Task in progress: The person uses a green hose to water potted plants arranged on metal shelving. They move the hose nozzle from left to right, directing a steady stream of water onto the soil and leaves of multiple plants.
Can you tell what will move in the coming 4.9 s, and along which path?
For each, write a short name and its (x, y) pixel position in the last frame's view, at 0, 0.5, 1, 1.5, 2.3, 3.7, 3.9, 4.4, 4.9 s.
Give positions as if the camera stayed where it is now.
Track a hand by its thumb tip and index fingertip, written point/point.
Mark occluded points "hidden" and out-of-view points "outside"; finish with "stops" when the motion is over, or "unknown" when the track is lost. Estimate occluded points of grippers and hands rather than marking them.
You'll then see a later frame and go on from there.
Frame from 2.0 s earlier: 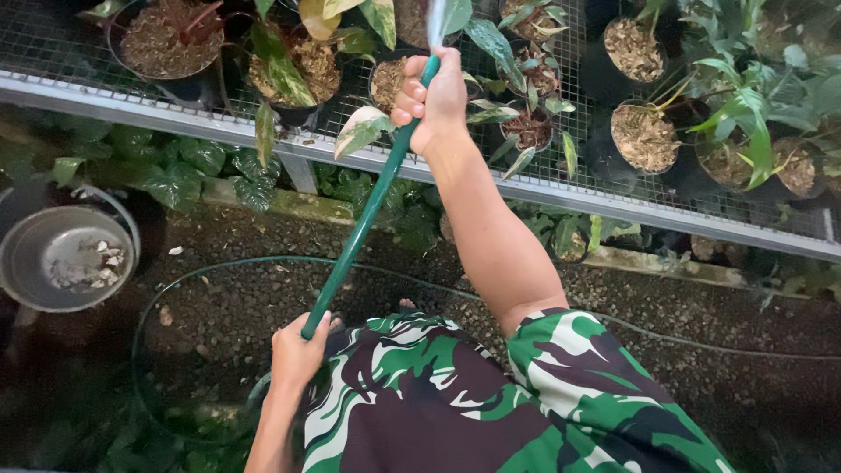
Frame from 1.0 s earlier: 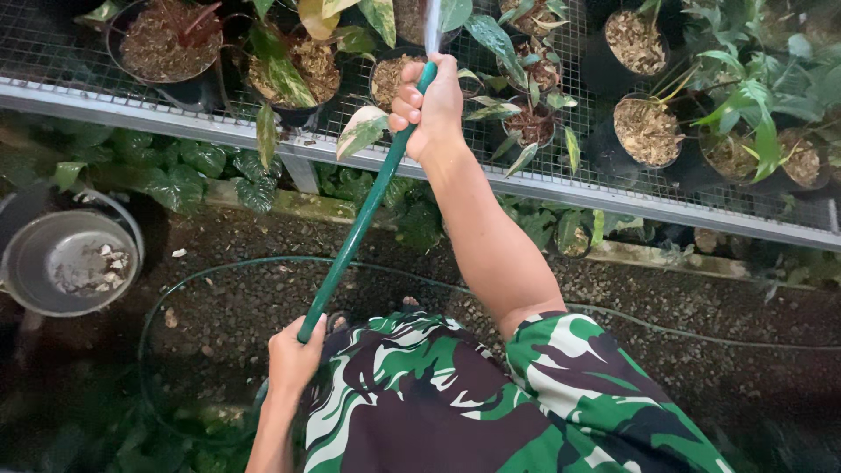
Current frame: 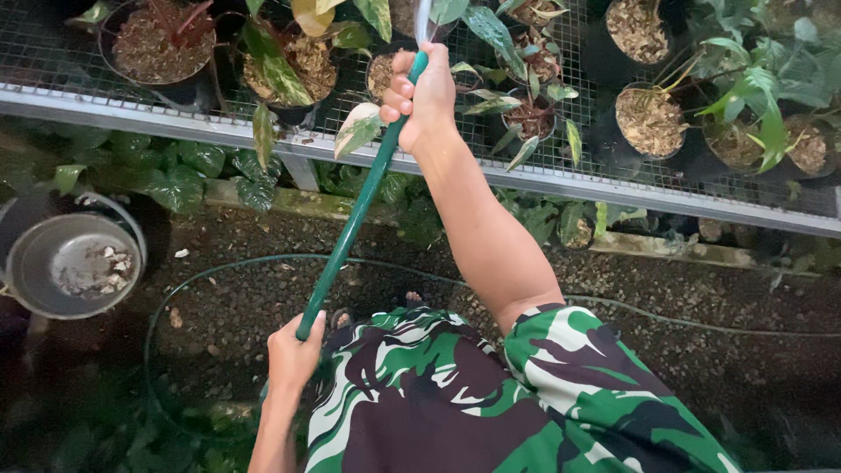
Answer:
green garden hose: (346, 243) (346, 244) (349, 241) (349, 242) (348, 209) (338, 209) (340, 211) (334, 201) (332, 193)
left hand: (320, 315)/(315, 326) (319, 316)/(316, 323) (323, 314)/(319, 327) (322, 315)/(319, 323) (339, 253)/(327, 261) (326, 249)/(318, 212) (328, 253)/(317, 213) (321, 242)/(315, 203) (320, 236)/(314, 199)
right hand: (427, 42)/(404, 64) (432, 48)/(409, 69) (430, 42)/(406, 65) (432, 45)/(410, 68) (429, 45)/(403, 64) (403, 77)/(379, 95) (402, 75)/(378, 93) (398, 76)/(374, 93) (391, 72)/(368, 91)

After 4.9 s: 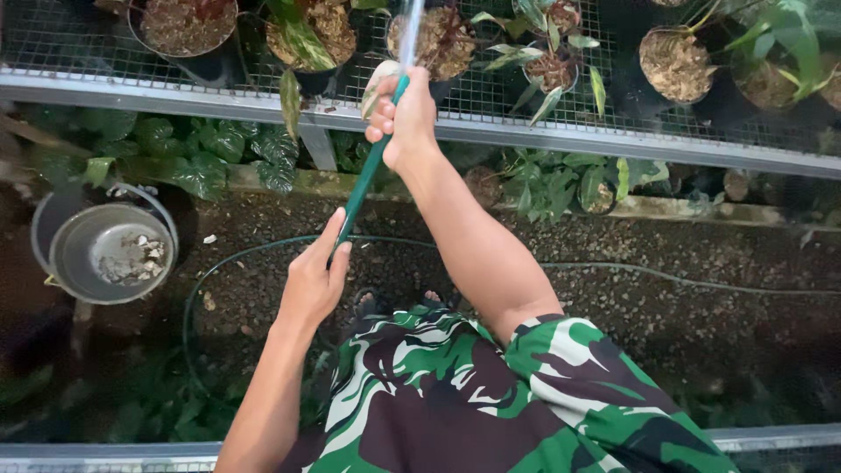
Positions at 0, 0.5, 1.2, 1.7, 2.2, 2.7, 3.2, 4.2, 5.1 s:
green garden hose: (356, 201) (366, 199) (368, 205) (373, 208) (367, 210) (359, 212) (357, 215) (360, 208) (348, 221)
left hand: (346, 247)/(337, 210) (361, 240)/(351, 205) (364, 246)/(353, 211) (368, 246)/(358, 212) (363, 249)/(352, 215) (355, 252)/(345, 218) (351, 253)/(343, 221) (352, 249)/(344, 215) (340, 260)/(332, 227)
right hand: (410, 67)/(387, 90) (422, 67)/(397, 87) (417, 67)/(392, 91) (426, 65)/(400, 90) (419, 69)/(393, 94) (408, 72)/(384, 94) (411, 79)/(386, 99) (416, 72)/(392, 93) (402, 92)/(379, 111)

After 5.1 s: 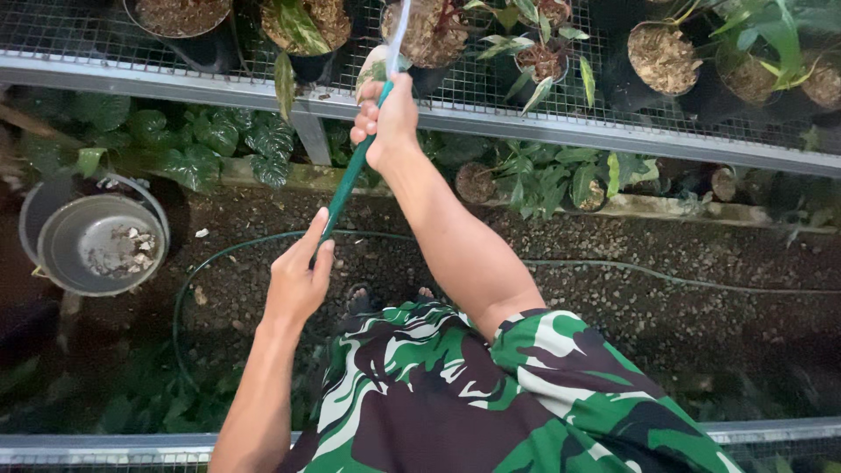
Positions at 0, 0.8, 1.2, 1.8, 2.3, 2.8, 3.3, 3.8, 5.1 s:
green garden hose: (339, 202) (320, 209) (325, 209) (330, 209) (331, 206) (327, 200) stops
left hand: (330, 242)/(322, 207) (307, 257)/(297, 223) (306, 254)/(301, 222) (312, 251)/(310, 218) (315, 246)/(312, 214) (314, 242)/(307, 210) (312, 245)/(305, 211) (307, 250)/(299, 217) (313, 246)/(304, 213)
right hand: (395, 73)/(371, 91) (370, 94)/(348, 112) (387, 99)/(362, 113) (401, 101)/(375, 113) (405, 95)/(378, 108) (391, 80)/(361, 95) (385, 79)/(357, 95) (376, 82)/(350, 101) (379, 76)/(353, 95)

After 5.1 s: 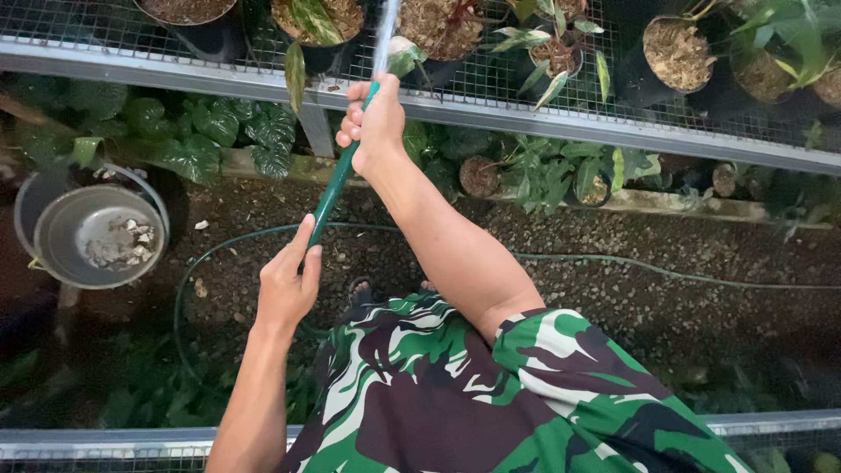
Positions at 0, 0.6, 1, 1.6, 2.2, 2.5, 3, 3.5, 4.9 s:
green garden hose: (327, 202) (340, 194) (328, 208) (323, 229) (334, 220) (335, 211) (328, 203) (331, 197) (311, 222)
left hand: (316, 248)/(307, 215) (328, 237)/(322, 205) (314, 254)/(307, 220) (302, 278)/(297, 246) (315, 263)/(311, 232) (320, 253)/(315, 223) (316, 248)/(307, 217) (319, 241)/(311, 210) (288, 266)/(286, 236)
right hand: (383, 75)/(356, 94) (401, 63)/(373, 82) (386, 83)/(359, 102) (386, 117)/(358, 134) (404, 103)/(375, 119) (403, 90)/(375, 105) (383, 73)/(353, 93) (391, 66)/(361, 86) (386, 110)/(357, 124)

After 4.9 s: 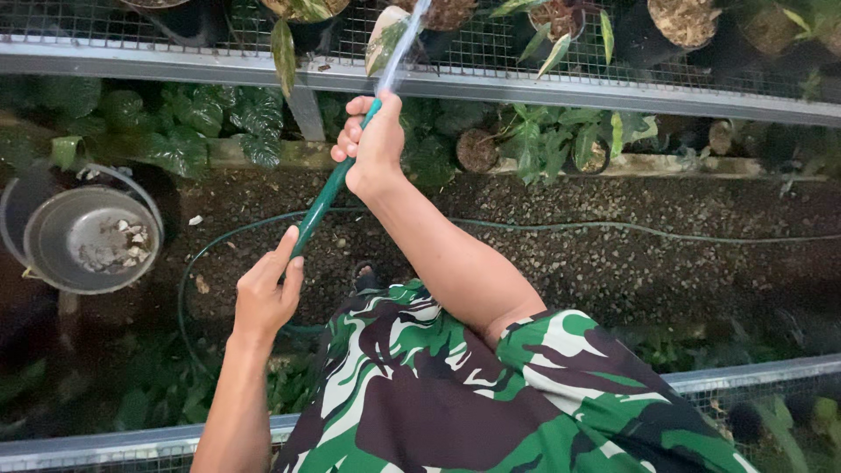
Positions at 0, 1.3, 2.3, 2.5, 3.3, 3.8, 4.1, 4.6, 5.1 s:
green garden hose: (317, 213) (314, 215) (292, 230) (292, 230) (294, 225) (296, 218) (298, 210) (302, 199) (301, 198)
left hand: (297, 259)/(292, 229) (295, 260)/(290, 230) (280, 274)/(270, 244) (277, 277)/(268, 247) (274, 275)/(268, 243) (277, 267)/(271, 235) (279, 259)/(272, 227) (282, 245)/(278, 214) (283, 243)/(278, 213)
right hand: (386, 91)/(357, 108) (382, 93)/(353, 113) (351, 100)/(324, 120) (351, 101)/(324, 122) (357, 101)/(329, 119) (360, 96)/(332, 114) (363, 90)/(334, 106) (376, 82)/(348, 98) (373, 82)/(346, 97)

